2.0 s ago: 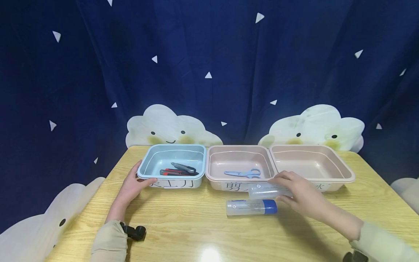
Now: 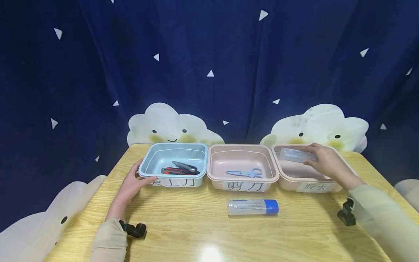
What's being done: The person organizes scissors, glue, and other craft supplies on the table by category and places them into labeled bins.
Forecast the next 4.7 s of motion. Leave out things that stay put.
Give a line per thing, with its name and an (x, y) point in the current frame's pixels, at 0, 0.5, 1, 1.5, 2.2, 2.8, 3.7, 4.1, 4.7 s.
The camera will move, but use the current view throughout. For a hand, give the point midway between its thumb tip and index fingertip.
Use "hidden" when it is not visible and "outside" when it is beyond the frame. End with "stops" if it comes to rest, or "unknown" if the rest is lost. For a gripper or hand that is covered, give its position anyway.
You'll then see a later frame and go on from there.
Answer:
clear glue bottle with blue cap: (303, 156) (301, 159) (299, 165) stops
right hand: (303, 154) (301, 157) (299, 160) (298, 164) (299, 163) (283, 180) (253, 206) (247, 208) (247, 207)

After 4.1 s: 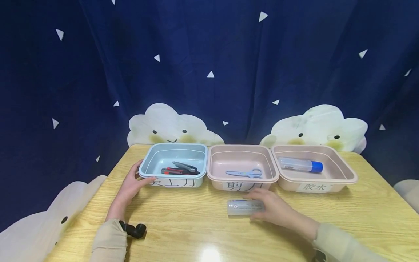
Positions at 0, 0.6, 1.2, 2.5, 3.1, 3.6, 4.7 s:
clear glue bottle with blue cap: (253, 207) (253, 207) (260, 198) (288, 171) (301, 164) (304, 164) (302, 171)
right hand: (247, 208) (247, 207) (256, 198) (286, 170) (297, 162) (303, 162) (302, 169)

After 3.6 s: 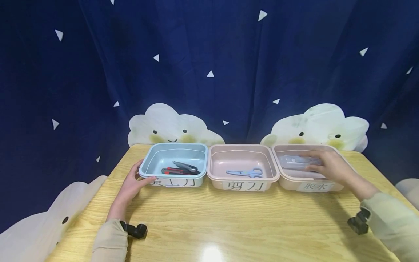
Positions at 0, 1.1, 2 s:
right hand: (304, 161) (303, 169) (302, 170)

